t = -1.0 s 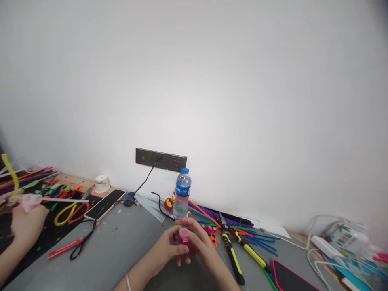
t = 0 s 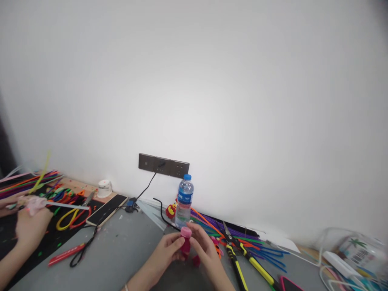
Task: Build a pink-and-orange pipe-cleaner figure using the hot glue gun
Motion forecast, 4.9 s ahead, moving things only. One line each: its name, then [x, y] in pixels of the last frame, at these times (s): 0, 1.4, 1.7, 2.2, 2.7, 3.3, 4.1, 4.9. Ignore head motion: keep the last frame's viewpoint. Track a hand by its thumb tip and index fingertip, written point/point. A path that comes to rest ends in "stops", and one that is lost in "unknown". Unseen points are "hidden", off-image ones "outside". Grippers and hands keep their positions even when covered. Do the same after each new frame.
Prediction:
pink pipe-cleaner figure body: [186, 238] [186, 238] [186, 238] [185, 237] [185, 235] [186, 238] [182, 232] [183, 236]
orange and pink pipe-cleaner figure head: [217, 247] [217, 247] [217, 247] hidden hidden hidden [213, 243] [211, 226]
left hand: [186, 239]/[191, 239] [190, 246]/[189, 236] [189, 245]/[190, 237] [185, 243]/[185, 233] [186, 241]/[186, 234] [190, 246]/[190, 238] [187, 238]/[186, 233] [188, 243]/[187, 236]
right hand: [192, 238]/[187, 225] [190, 235]/[188, 231] [187, 236]/[186, 230] [188, 239]/[188, 233] [191, 234]/[189, 232] [191, 235]/[188, 232] [212, 248]/[214, 239] [210, 227]/[213, 219]

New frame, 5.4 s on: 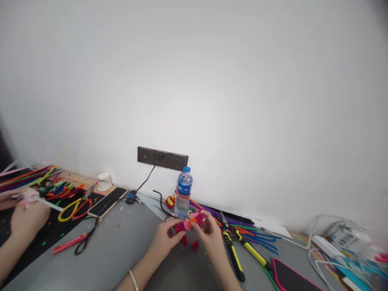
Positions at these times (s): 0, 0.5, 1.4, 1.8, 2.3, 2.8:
pink pipe-cleaner figure body: [179, 228] [180, 222] [184, 226] [186, 236] [190, 245] [193, 245]
orange and pink pipe-cleaner figure head: [196, 221] [198, 219] [206, 220] [213, 229] [214, 232] [214, 232]
left hand: [185, 232]/[187, 224] [183, 228]/[183, 220] [185, 231]/[185, 225] [190, 242]/[187, 235] [195, 253]/[193, 245] [197, 253]/[196, 247]
right hand: [194, 221]/[197, 213] [200, 225]/[197, 211] [208, 217]/[207, 219] [212, 225]/[213, 220] [110, 282]/[106, 277] [46, 265]/[65, 232]

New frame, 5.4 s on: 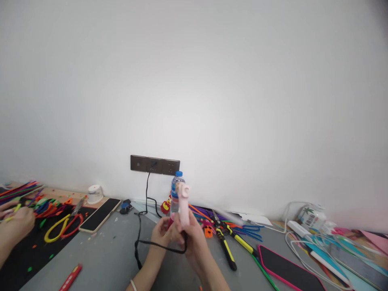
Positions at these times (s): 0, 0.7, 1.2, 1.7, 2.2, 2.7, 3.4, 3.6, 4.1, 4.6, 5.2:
pink hot glue gun: [183, 205] [199, 215] [189, 217] [187, 218] [188, 217] [188, 216] [188, 216] [188, 216] [188, 216] [186, 218] [186, 219]
right hand: [182, 223]/[183, 220] [193, 234]/[190, 237] [184, 229]/[178, 228] [185, 227]/[179, 234] [185, 226]/[181, 235] [184, 226]/[181, 237] [185, 227]/[180, 233] [185, 227]/[181, 235] [185, 227]/[182, 237] [183, 229]/[183, 241] [183, 231]/[177, 232]

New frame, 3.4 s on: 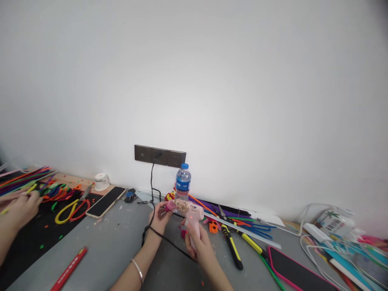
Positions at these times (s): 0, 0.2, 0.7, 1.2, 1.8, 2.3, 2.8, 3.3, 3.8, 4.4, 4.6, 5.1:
right hand: [188, 222]/[183, 226] [188, 222]/[184, 229] [188, 222]/[185, 231] [186, 224]/[185, 235] [185, 226]/[179, 225] [187, 224]/[182, 230] [185, 224]/[182, 233] [187, 223]/[186, 235] [184, 226]/[183, 236] [185, 224]/[184, 232] [184, 225]/[181, 229] [188, 224]/[188, 214]

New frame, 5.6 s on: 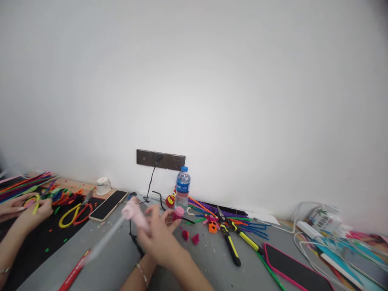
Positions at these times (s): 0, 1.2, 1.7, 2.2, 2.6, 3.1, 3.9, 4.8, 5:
pink pipe-cleaner figure body: [178, 213] hidden [178, 212] [180, 213] [181, 215] [184, 217] [187, 221] stops
orange and pink pipe-cleaner figure head: [212, 224] [212, 224] [211, 222] [214, 215] [215, 208] [212, 209] [210, 205] [201, 209] [200, 210]
pink hot glue gun: [136, 215] [53, 202] stops
right hand: [140, 227]/[144, 216] [149, 233]/[149, 231] [213, 219]/[215, 219] [213, 216]/[215, 209] [213, 209]/[214, 204] [212, 210]/[210, 206] [211, 208]/[210, 210] [202, 209]/[202, 207] [202, 209]/[201, 208]

